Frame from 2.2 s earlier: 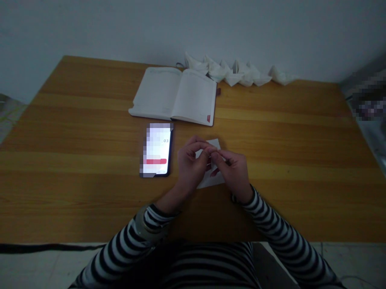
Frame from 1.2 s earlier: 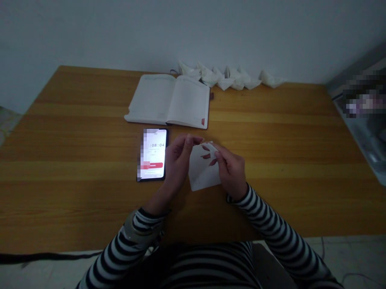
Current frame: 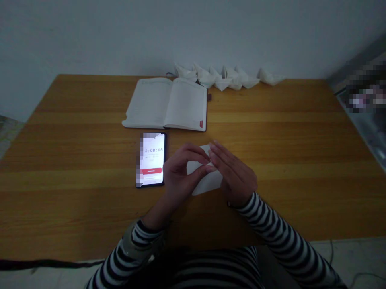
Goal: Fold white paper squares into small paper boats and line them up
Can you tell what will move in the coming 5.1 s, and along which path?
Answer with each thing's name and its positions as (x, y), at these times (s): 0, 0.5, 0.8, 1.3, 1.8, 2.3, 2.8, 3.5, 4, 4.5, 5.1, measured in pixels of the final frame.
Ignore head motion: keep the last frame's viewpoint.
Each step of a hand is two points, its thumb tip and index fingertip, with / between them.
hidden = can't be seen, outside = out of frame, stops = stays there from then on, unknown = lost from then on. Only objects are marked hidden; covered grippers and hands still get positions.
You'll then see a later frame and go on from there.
white paper being folded: (210, 164) (210, 161) (209, 161) (211, 160) (205, 164) (208, 153) (209, 150) (199, 143) (197, 145) (208, 143) (209, 146)
left hand: (216, 169)/(209, 167) (213, 162)/(207, 164) (215, 161)/(204, 164) (212, 159)/(208, 161) (201, 151)/(202, 157) (206, 153)/(206, 146) (203, 148)/(206, 153) (197, 144)/(199, 146) (191, 140)/(193, 137) (203, 146)/(202, 140) (204, 152)/(209, 145)
right hand: (219, 172)/(209, 155) (211, 167)/(204, 158) (211, 168)/(203, 160) (214, 164)/(206, 160) (207, 162)/(200, 157) (214, 150)/(211, 139) (213, 150)/(210, 140) (204, 141)/(200, 139) (201, 155)/(193, 151) (211, 142)/(209, 140) (211, 145)/(207, 134)

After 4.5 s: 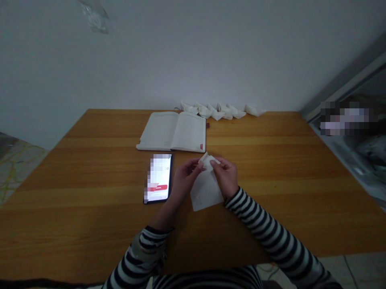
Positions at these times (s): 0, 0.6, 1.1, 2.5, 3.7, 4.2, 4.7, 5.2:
white paper being folded: (207, 162) (209, 165) (207, 171) (201, 165) (207, 169) (207, 168) (207, 169) (203, 169)
left hand: (203, 164)/(202, 160) (204, 170)/(209, 164) (203, 172)/(208, 165) (204, 173)/(202, 157) (203, 177)/(206, 173) (201, 177)/(204, 174) (204, 177)/(204, 172) (197, 175)/(199, 161)
right hand: (210, 162)/(209, 160) (210, 164)/(207, 155) (207, 168)/(202, 158) (209, 166)/(205, 158) (213, 175)/(209, 171) (213, 172)/(209, 172) (212, 176)/(209, 170) (206, 175)/(205, 172)

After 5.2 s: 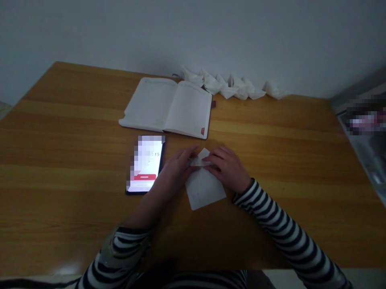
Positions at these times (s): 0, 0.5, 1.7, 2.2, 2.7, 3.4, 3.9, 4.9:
left hand: (194, 166)/(198, 149) (193, 169)/(191, 145) (191, 160)/(188, 149) (190, 160)/(188, 152) (183, 155)/(185, 147) (194, 168)/(207, 159) (191, 169)/(206, 153) (194, 159)/(198, 157)
right hand: (205, 166)/(203, 162) (202, 159)/(205, 161) (198, 158)/(203, 149) (235, 158)/(237, 150) (208, 179)/(202, 161) (216, 166)/(210, 155) (219, 169)/(208, 153) (218, 163)/(209, 157)

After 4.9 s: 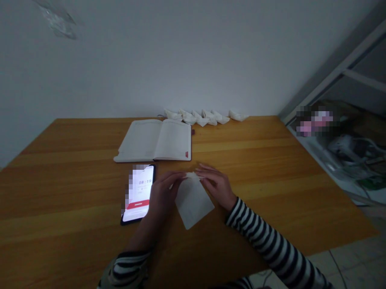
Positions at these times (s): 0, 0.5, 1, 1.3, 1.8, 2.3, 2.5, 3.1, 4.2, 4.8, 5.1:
white paper being folded: (192, 176) (196, 186) (194, 194) (193, 196) (196, 202) (194, 198) (194, 197) (197, 195) (196, 180) (197, 184) (199, 185)
left hand: (182, 179)/(185, 177) (193, 187)/(192, 186) (188, 190)/(191, 192) (182, 204)/(190, 192) (200, 208)/(196, 189) (184, 192)/(186, 188) (187, 195)/(185, 195) (195, 205)/(200, 192) (192, 184)/(195, 183) (192, 187)/(195, 187) (193, 186)/(195, 187)
right hand: (202, 178)/(194, 174) (199, 183)/(198, 184) (198, 187)/(198, 189) (204, 196)/(197, 191) (205, 204)/(194, 195) (205, 201)/(197, 195) (201, 196)/(196, 194) (203, 187)/(204, 185) (200, 181)/(199, 175) (201, 180)/(198, 179) (200, 183)/(199, 180)

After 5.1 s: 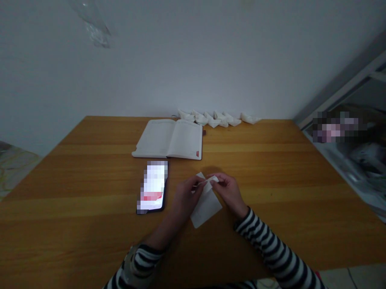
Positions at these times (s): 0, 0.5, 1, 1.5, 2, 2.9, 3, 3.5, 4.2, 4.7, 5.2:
white paper being folded: (209, 183) (204, 189) (202, 189) (204, 186) (209, 193) (206, 195) (206, 194) (209, 187) (214, 192) (213, 193) (208, 178)
left hand: (204, 184)/(205, 185) (205, 184)/(202, 179) (204, 184)/(201, 178) (202, 183)/(202, 177) (204, 189)/(208, 184) (206, 192)/(206, 184) (206, 191)/(205, 183) (206, 186)/(206, 188) (209, 190)/(209, 198) (207, 192)/(203, 199) (201, 181)/(200, 170)
right hand: (210, 182)/(209, 178) (211, 183)/(210, 182) (214, 185)/(210, 181) (222, 176)/(211, 180) (215, 188)/(213, 193) (213, 196)/(212, 194) (213, 196)/(211, 192) (212, 188)/(211, 185) (210, 190)/(211, 193) (211, 189)/(210, 191) (219, 179)/(219, 177)

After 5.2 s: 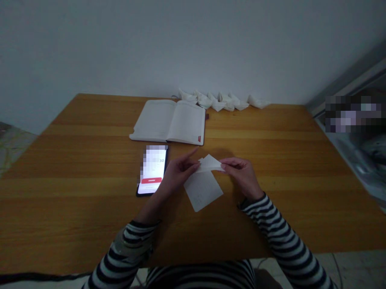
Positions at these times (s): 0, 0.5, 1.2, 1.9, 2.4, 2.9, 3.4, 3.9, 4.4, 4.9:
left hand: (201, 166)/(201, 156) (201, 171)/(202, 163) (196, 165)/(195, 161) (194, 157)/(188, 154) (202, 164)/(200, 156) (206, 165)/(200, 160) (206, 168)/(204, 164) (198, 162)/(195, 156) (195, 164)/(196, 167) (199, 167)/(204, 157)
right hand: (221, 165)/(220, 163) (224, 162)/(222, 160) (220, 168)/(218, 163) (218, 162)/(220, 159) (220, 162)/(220, 160) (213, 165)/(213, 164) (209, 168)/(207, 176) (212, 166)/(205, 177) (210, 166)/(206, 176) (217, 161)/(210, 156)

